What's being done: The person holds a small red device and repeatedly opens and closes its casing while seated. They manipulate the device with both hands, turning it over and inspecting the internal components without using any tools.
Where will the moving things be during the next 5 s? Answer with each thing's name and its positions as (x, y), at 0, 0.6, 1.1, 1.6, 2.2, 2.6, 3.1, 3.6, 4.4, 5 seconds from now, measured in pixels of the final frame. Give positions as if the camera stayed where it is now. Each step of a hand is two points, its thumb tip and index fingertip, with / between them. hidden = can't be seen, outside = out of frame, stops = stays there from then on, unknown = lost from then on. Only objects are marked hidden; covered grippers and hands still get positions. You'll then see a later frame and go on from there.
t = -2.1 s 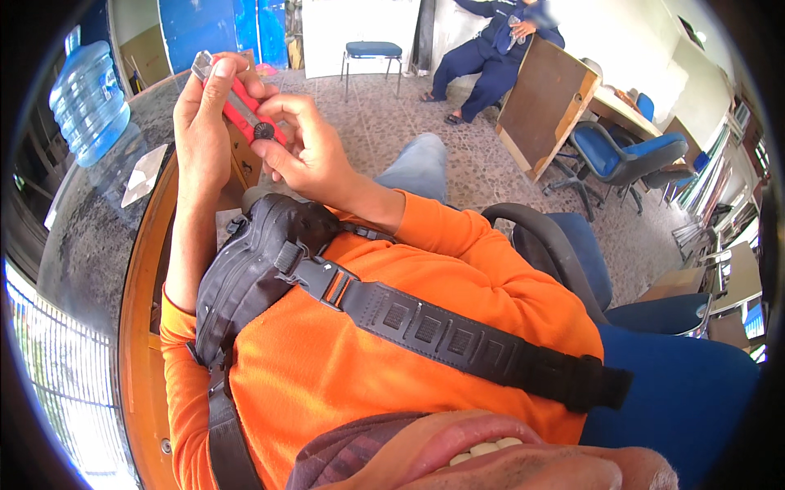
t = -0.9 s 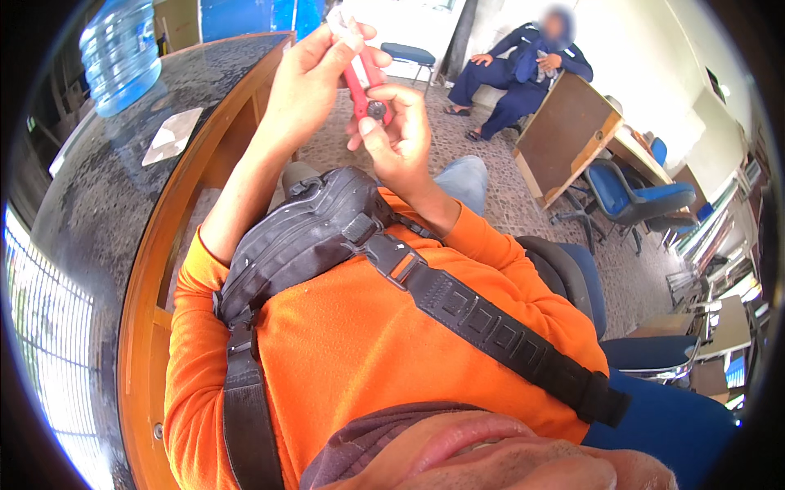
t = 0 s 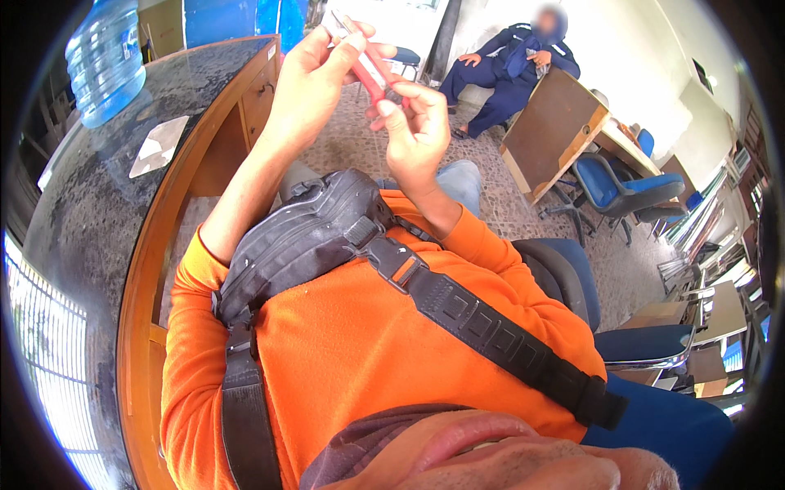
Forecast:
red utility knife with black knob: (370, 70) (355, 62) (353, 64) (361, 70) (368, 66) (360, 74) (333, 86) (336, 87) (366, 92) (383, 102)
left hand: (357, 35)/(370, 31) (334, 30)/(346, 24) (339, 34)/(356, 30) (348, 40)/(365, 34) (371, 56)/(377, 33) (354, 53)/(370, 36) (328, 49)/(343, 42) (336, 56)/(347, 49) (375, 71)/(387, 63) (395, 76)/(407, 78)
right hand: (381, 105)/(398, 89) (375, 106)/(399, 75) (376, 101)/(373, 83) (372, 104)/(376, 81) (373, 105)/(397, 84) (374, 103)/(377, 80) (349, 113)/(322, 92) (343, 122)/(327, 87) (381, 99)/(349, 106) (393, 104)/(367, 122)

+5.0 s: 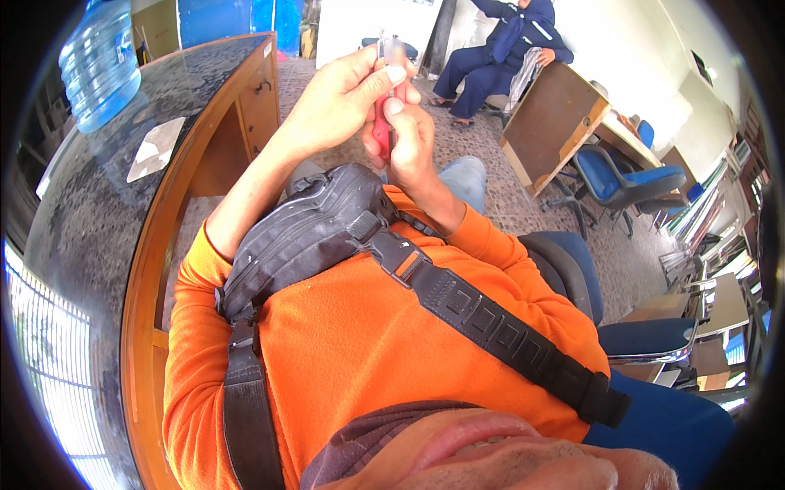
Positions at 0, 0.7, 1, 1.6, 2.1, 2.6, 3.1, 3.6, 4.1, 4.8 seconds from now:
red utility knife with black knob: (385, 98) (376, 92) (363, 78) (351, 95) (329, 96) (341, 70) (352, 72) (374, 61) (398, 77) (387, 82)
left hand: (397, 71)/(409, 73) (385, 58)/(395, 61) (365, 41)/(372, 45) (354, 48)/(364, 52) (335, 44)/(346, 50) (336, 46)/(341, 35) (354, 47)/(361, 32) (380, 64)/(387, 40) (408, 96)/(424, 67) (394, 92)/(409, 73)
right hand: (395, 99)/(368, 119) (382, 97)/(366, 95) (355, 108)/(382, 88) (348, 123)/(356, 100) (332, 134)/(336, 108) (347, 110)/(370, 85) (357, 107)/(378, 85) (380, 91)/(404, 79) (410, 82)/(421, 73) (385, 92)/(377, 83)

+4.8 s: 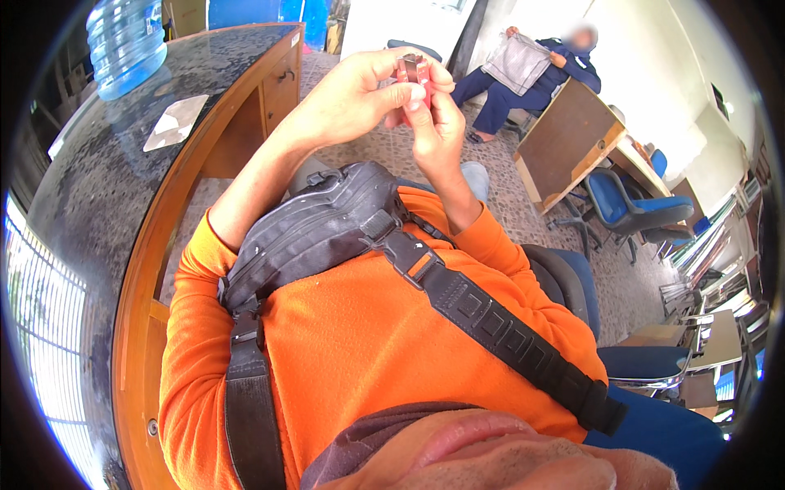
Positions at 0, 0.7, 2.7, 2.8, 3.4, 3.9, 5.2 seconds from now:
red utility knife with black knob: (416, 82) (424, 86) (423, 89) (423, 88) (430, 97) (407, 67) (346, 75)
left hand: (422, 93)/(438, 76) (401, 81)/(407, 66) (408, 41)/(420, 34) (408, 41)/(420, 34) (429, 58)/(443, 62) (399, 25)/(411, 30) (333, 27)/(347, 28)
right hand: (413, 92)/(405, 83) (408, 89)/(410, 77) (446, 91)/(420, 76) (447, 90)/(419, 76) (453, 93)/(422, 80) (407, 106)/(435, 81) (366, 119)/(364, 95)

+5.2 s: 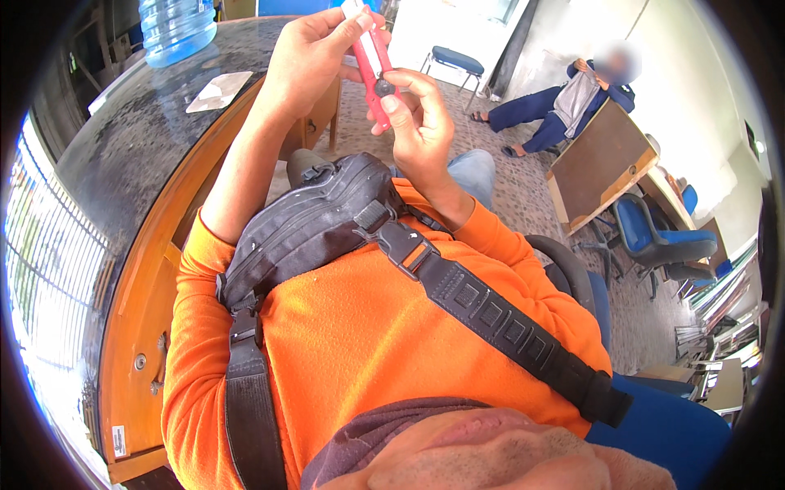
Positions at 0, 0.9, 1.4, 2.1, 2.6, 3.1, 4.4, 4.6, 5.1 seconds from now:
red utility knife with black knob: (373, 60) (402, 67) (423, 76) (418, 84) (404, 86) (390, 80) (422, 51) (411, 54) (389, 67)
left hand: (363, 17)/(378, 21) (402, 31)/(413, 31) (430, 41)/(440, 43) (427, 49)/(433, 48) (411, 49)/(418, 49) (395, 44)/(401, 42) (414, 23)/(426, 23) (397, 14)/(413, 18) (399, 16)/(417, 27)
right hand: (387, 100)/(388, 80) (411, 92)/(412, 75) (429, 92)/(432, 76) (405, 98)/(422, 84) (392, 105)/(404, 100) (382, 108)/(394, 102) (423, 91)/(445, 68) (423, 95)/(440, 70) (398, 98)/(411, 71)

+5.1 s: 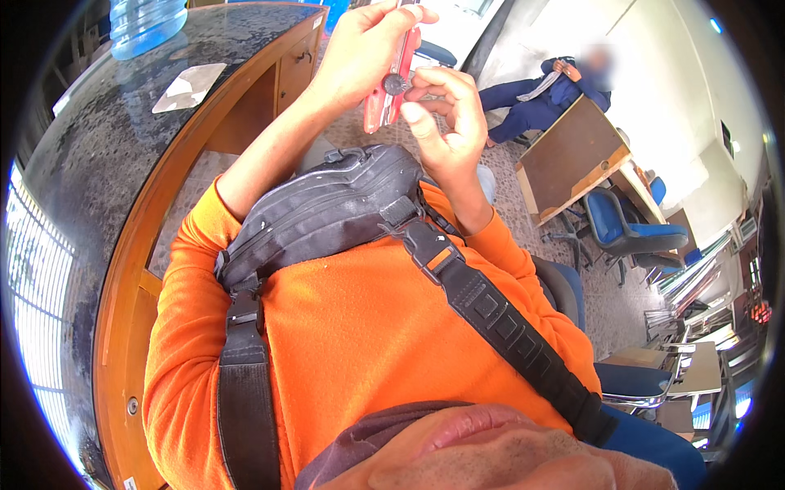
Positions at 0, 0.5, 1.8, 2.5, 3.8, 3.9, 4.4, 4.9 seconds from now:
red utility knife with black knob: (395, 66) (384, 74) (375, 67) (406, 64) (424, 50) (422, 51) (408, 64) (418, 69)
left hand: (412, 10)/(427, 24) (409, 17)/(424, 33) (372, 9)/(399, 28) (407, 16)/(436, 39) (406, 4)/(434, 16) (405, 5)/(432, 16) (405, 12)/(438, 30) (418, 24)/(449, 46)
right hand: (405, 103)/(422, 74) (379, 113)/(386, 84) (365, 106)/(382, 81) (385, 101)/(404, 78) (419, 92)/(435, 75) (414, 95)/(430, 77) (387, 106)/(407, 83) (392, 101)/(414, 84)

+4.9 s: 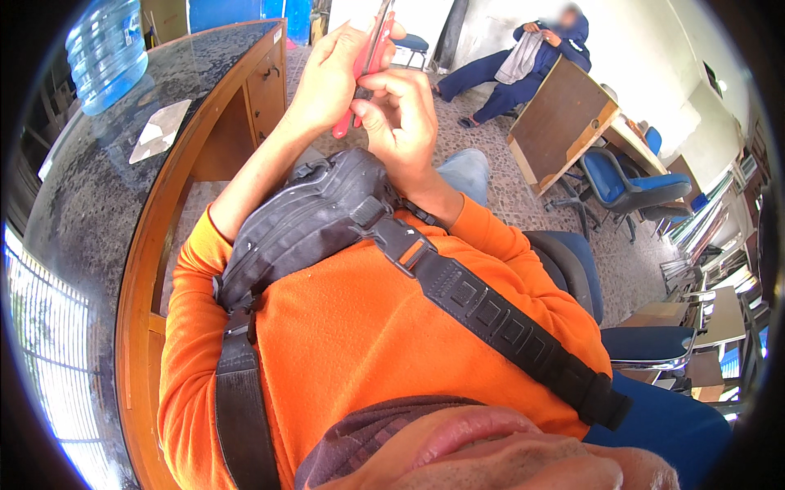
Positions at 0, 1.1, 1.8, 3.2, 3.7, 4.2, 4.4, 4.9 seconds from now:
red utility knife with black knob: (369, 67) (372, 68) (397, 75) (388, 81) (375, 88) (337, 87) (332, 87) (341, 84)
left hand: (358, 22)/(398, 36) (363, 26)/(395, 39) (400, 55)/(422, 54) (395, 48)/(419, 60) (379, 49)/(402, 58) (320, 33)/(336, 21) (302, 32)/(310, 15) (320, 30)/(326, 21)
right hand: (350, 105)/(367, 84) (362, 89)/(376, 73) (389, 87)/(373, 87) (380, 99)/(363, 72) (366, 107)/(344, 94) (332, 116)/(314, 98) (334, 112)/(312, 100) (342, 106)/(324, 98)

